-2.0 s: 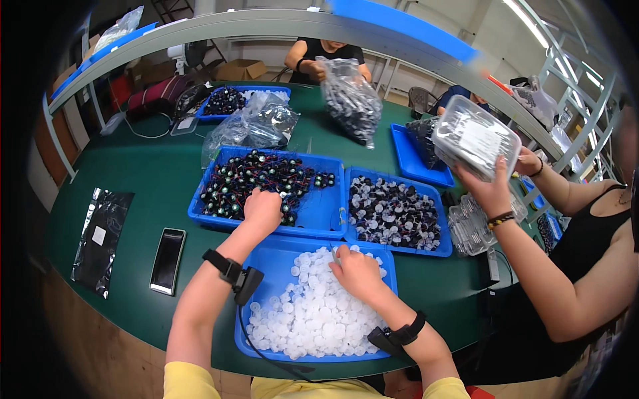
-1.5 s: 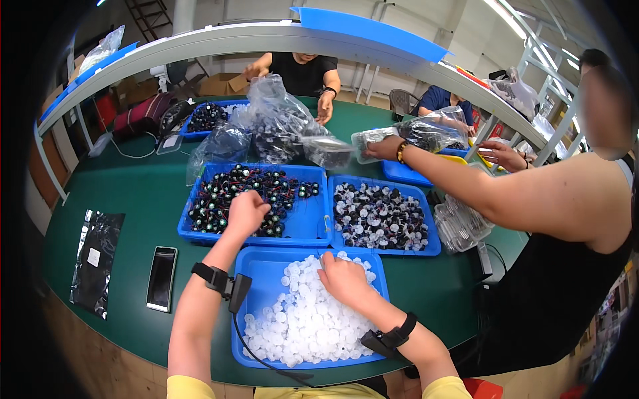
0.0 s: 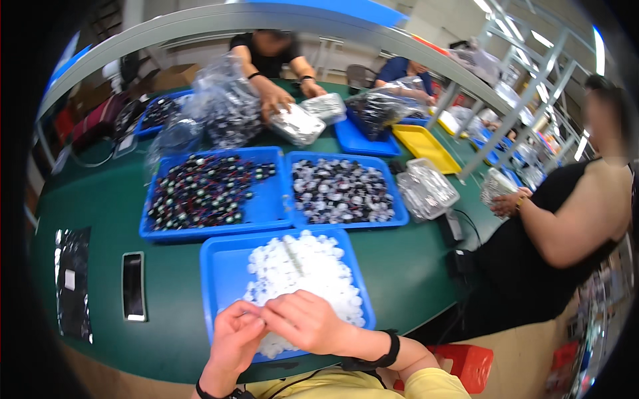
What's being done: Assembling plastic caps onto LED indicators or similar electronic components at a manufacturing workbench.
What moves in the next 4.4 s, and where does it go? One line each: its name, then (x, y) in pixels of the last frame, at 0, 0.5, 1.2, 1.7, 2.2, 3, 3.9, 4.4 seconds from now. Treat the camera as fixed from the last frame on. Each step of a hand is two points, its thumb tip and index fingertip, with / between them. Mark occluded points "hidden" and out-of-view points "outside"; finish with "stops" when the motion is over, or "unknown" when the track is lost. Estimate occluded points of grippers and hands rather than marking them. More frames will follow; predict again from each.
blue tray of white caps: (287, 289) (287, 289) (287, 289) (287, 289) (287, 289) (291, 310) (129, 345) (72, 302)
blue tray of capped components: (344, 191) (344, 191) (344, 191) (344, 191) (344, 191) (343, 188) (364, 213) (378, 240)
small black wired LED: (261, 314) (282, 337) (297, 216) hidden hidden hidden hidden hidden
small white plastic cap: (264, 311) (284, 335) (295, 214) hidden hidden hidden hidden hidden
left hand: (257, 319)/(259, 311) (269, 332)/(271, 333) unknown
right hand: (270, 327)/(266, 310) (288, 343)/(288, 331) (290, 221)/(296, 216) (274, 205)/(278, 195) (362, 281)/(370, 279) (400, 213)/(400, 217) (420, 248)/(411, 236) (424, 296)/(417, 276)

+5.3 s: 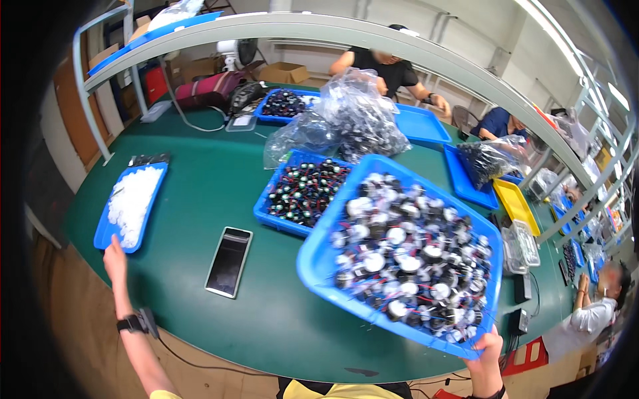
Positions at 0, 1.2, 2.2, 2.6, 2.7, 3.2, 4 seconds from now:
blue tray of white caps: (131, 205) (133, 192) stops
blue tray of capped components: (407, 254) (172, 223) (161, 214) stops
deep blue tray of black wired LEDs: (305, 193) (305, 193) (325, 235) (278, 247) (266, 249) (215, 239) (206, 224)
left hand: (126, 228)/(134, 241) (149, 262)/(154, 253) (150, 245)/(159, 261) (288, 282)/(300, 275) (283, 268)/(290, 261) (183, 249)/(198, 246) (164, 250)/(168, 257)
right hand: (480, 344)/(475, 310) (409, 195)/(406, 198) (402, 260)/(400, 254) (347, 261)/(345, 257) (321, 259)/(323, 254) (302, 220)/(315, 244) (230, 229)/(238, 245)

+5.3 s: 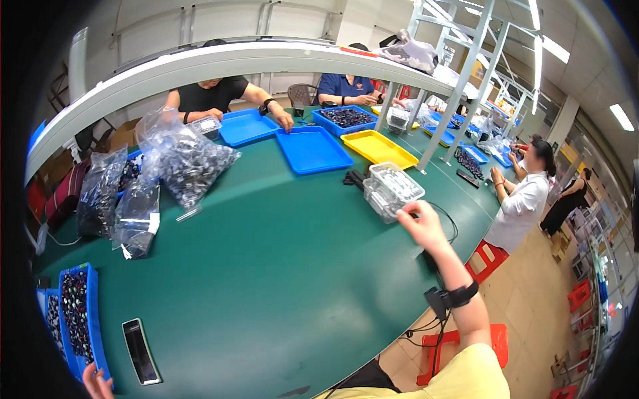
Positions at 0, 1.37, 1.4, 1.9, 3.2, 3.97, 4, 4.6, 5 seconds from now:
yellow tray: (379, 150) (379, 150) (379, 150) (379, 150) (402, 131) (250, 315) (245, 315) (234, 282) (229, 246)
clear lidded box of white sticks: (396, 184) (343, 206) (346, 204) (349, 203) (349, 203) (349, 203) (349, 203) (346, 199) (352, 197)
clear lidded box of white sticks: (384, 202) (353, 228) (355, 227) (350, 220) stops
left hand: (98, 376)/(94, 365) (305, 303)/(282, 278) (296, 320)/(271, 292) (282, 352)/(263, 327) (282, 355)/(267, 335) (182, 357)/(175, 332) (182, 356)/(175, 332) (181, 326)/(166, 312) (264, 353)/(240, 321)
right hand: (398, 214)/(405, 212) (362, 195)/(362, 188) (366, 194)/(367, 187) (408, 190)/(410, 187) (427, 157)/(429, 152) (357, 337)/(348, 332) (352, 334)/(341, 328) (339, 224)/(344, 196) (338, 226)/(350, 192)

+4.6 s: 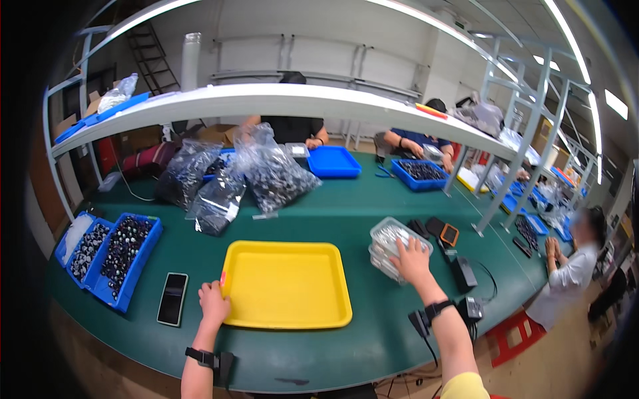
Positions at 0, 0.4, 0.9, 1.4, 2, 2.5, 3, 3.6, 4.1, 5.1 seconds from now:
yellow tray: (286, 284) (289, 248) stops
clear lidded box of white sticks: (400, 240) (405, 240) (423, 238) (410, 256) (307, 329) (309, 316) (311, 315) (309, 320) (309, 333) (261, 341)
left hand: (226, 300)/(217, 284) (288, 340)/(280, 308) (316, 311)/(317, 289) (327, 300)/(313, 264) (308, 357)/(278, 303) (309, 341)/(301, 306) (309, 349)/(306, 302) (312, 354)/(300, 317) (316, 368)/(297, 331) (181, 336)/(160, 317)
right hand: (389, 261)/(400, 238) (388, 262)/(405, 236) (413, 257)/(422, 239) (425, 275)/(425, 264) (329, 368)/(319, 340) (281, 347)/(273, 337) (293, 349)/(289, 344) (297, 361)/(282, 349) (302, 380)/(295, 368) (262, 347)/(252, 329)

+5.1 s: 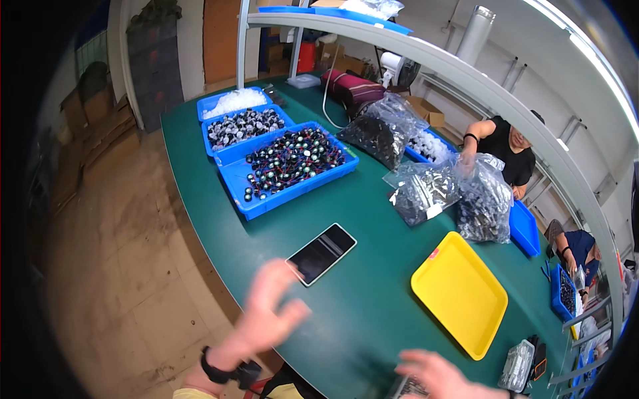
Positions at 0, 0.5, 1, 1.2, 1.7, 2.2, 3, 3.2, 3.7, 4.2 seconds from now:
blue tray of capped components: (246, 129) (246, 129) (246, 129) (246, 129) (246, 129) (236, 127) (239, 124) (236, 112) (231, 122) (238, 130)
deep blue tray of black wired LEDs: (288, 167) (288, 167) (288, 167) (288, 167) (288, 167) (273, 171) (287, 182) (277, 176) (270, 147) (260, 147)
left hand: (302, 307)/(295, 274) (240, 202)/(222, 186) (237, 200)/(217, 186) (239, 201)/(218, 187) (185, 163)/(184, 164) (211, 148)/(211, 150) (213, 146)/(226, 133) (205, 142)/(219, 127) (224, 153)/(228, 139) (263, 152)/(242, 152)
right hand: (404, 395)/(407, 372) (291, 137)/(307, 134) (257, 162)/(275, 147) (260, 155)/(274, 140) (266, 171)/(282, 163) (289, 194)/(291, 200) (320, 205)/(319, 204) (298, 200)/(297, 198) (235, 176)/(234, 181) (323, 150)/(332, 150)

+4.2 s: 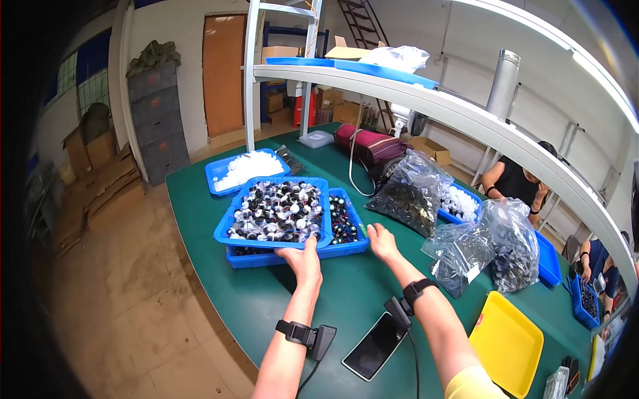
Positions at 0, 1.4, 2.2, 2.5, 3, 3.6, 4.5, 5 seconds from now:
blue tray of capped components: (277, 211) (284, 229) (275, 211) (301, 222) stops
deep blue tray of black wired LEDs: (305, 231) (301, 254) (302, 243) stops
left hand: (310, 238)/(283, 235) (253, 258)/(258, 262) (231, 228)/(237, 237) (260, 292)/(257, 287) (451, 349)/(454, 327) outside outside outside
right hand: (368, 228)/(375, 225) (299, 285)/(300, 292) (303, 305)/(304, 305) outside outside outside outside outside

